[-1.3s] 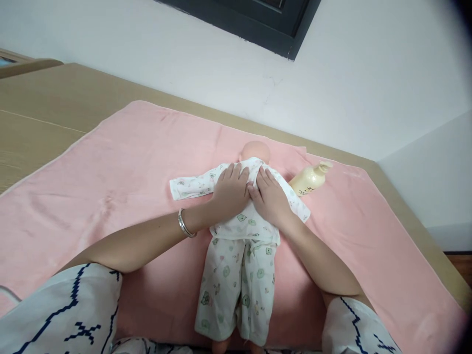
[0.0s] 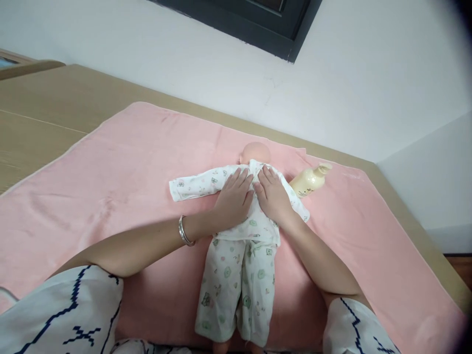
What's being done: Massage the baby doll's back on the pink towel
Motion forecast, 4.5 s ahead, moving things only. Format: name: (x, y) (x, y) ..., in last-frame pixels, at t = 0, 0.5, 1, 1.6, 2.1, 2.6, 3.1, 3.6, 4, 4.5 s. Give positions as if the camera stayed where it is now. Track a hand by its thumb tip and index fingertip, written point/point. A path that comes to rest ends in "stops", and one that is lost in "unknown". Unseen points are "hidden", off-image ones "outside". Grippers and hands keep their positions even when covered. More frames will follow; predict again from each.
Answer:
left hand: (250, 191)/(253, 176) (247, 189)/(252, 175) (247, 188)/(252, 175) (244, 182)/(249, 176) (243, 180)/(246, 183) (245, 180)/(250, 175) (247, 183)/(249, 168) (246, 182)/(248, 170) (250, 189)/(253, 174) (249, 193)/(252, 176)
right hand: (255, 182)/(255, 170) (250, 188)/(252, 174) (250, 187)/(252, 174) (245, 196)/(248, 178) (246, 199)/(246, 182) (251, 197)/(252, 180) (255, 188)/(256, 174) (256, 186)/(256, 172) (258, 182)/(256, 169) (257, 183)/(253, 174)

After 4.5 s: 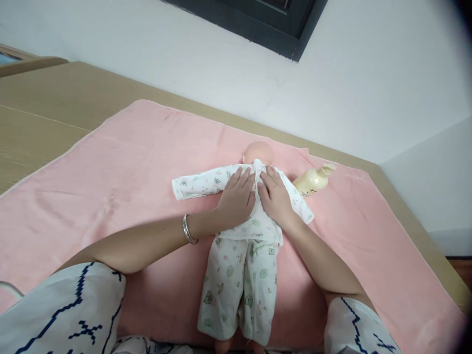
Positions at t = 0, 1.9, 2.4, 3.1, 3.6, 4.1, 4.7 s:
left hand: (252, 192)/(256, 176) (252, 212)/(255, 205) (243, 232)/(238, 237) (249, 214)/(251, 211) (251, 200)/(245, 169) (259, 166)/(264, 156) (310, 138)/(313, 153)
right hand: (260, 183)/(256, 173) (252, 237)/(265, 211) unknown

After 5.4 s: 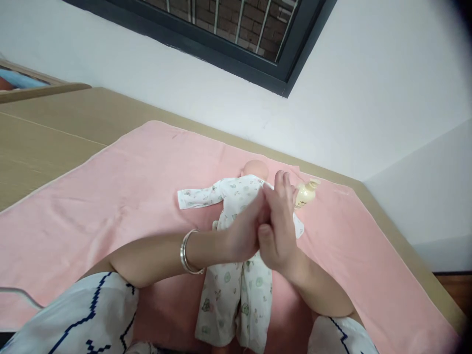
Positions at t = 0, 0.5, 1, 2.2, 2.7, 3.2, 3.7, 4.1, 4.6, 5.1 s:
left hand: (267, 187)/(290, 189) (291, 307)/(294, 223) (266, 248)/(285, 190) (244, 189)/(246, 176) (244, 192)/(248, 178) (249, 201)/(259, 186) (250, 190)/(253, 182) (252, 196)/(252, 183) stops

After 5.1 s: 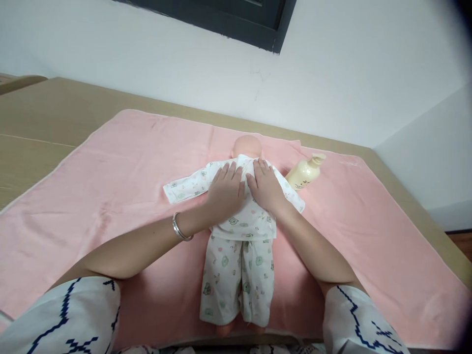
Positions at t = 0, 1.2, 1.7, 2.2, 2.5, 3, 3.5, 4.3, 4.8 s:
left hand: (242, 183)/(241, 169) (239, 173)/(238, 161) (241, 176)/(242, 163) (243, 183)/(245, 169) (244, 182)/(245, 168) (245, 182)/(246, 168) (243, 175)/(243, 163) stops
right hand: (248, 175)/(255, 162) (250, 176)/(253, 162) (247, 182)/(252, 167) (253, 176)/(253, 167) (252, 175)/(250, 171) (252, 176)/(249, 171) (250, 177)/(251, 167) (251, 174)/(254, 161) (249, 176)/(251, 168)

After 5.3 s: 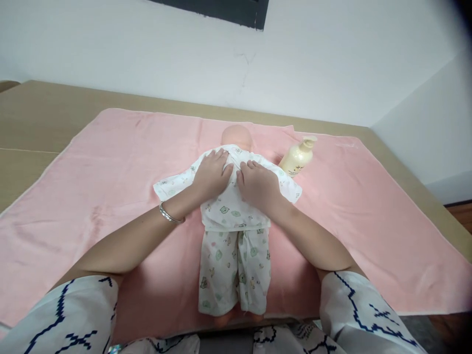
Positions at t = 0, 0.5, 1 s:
right hand: (240, 171)/(240, 166) (238, 173)/(242, 160) (242, 166)/(246, 154)

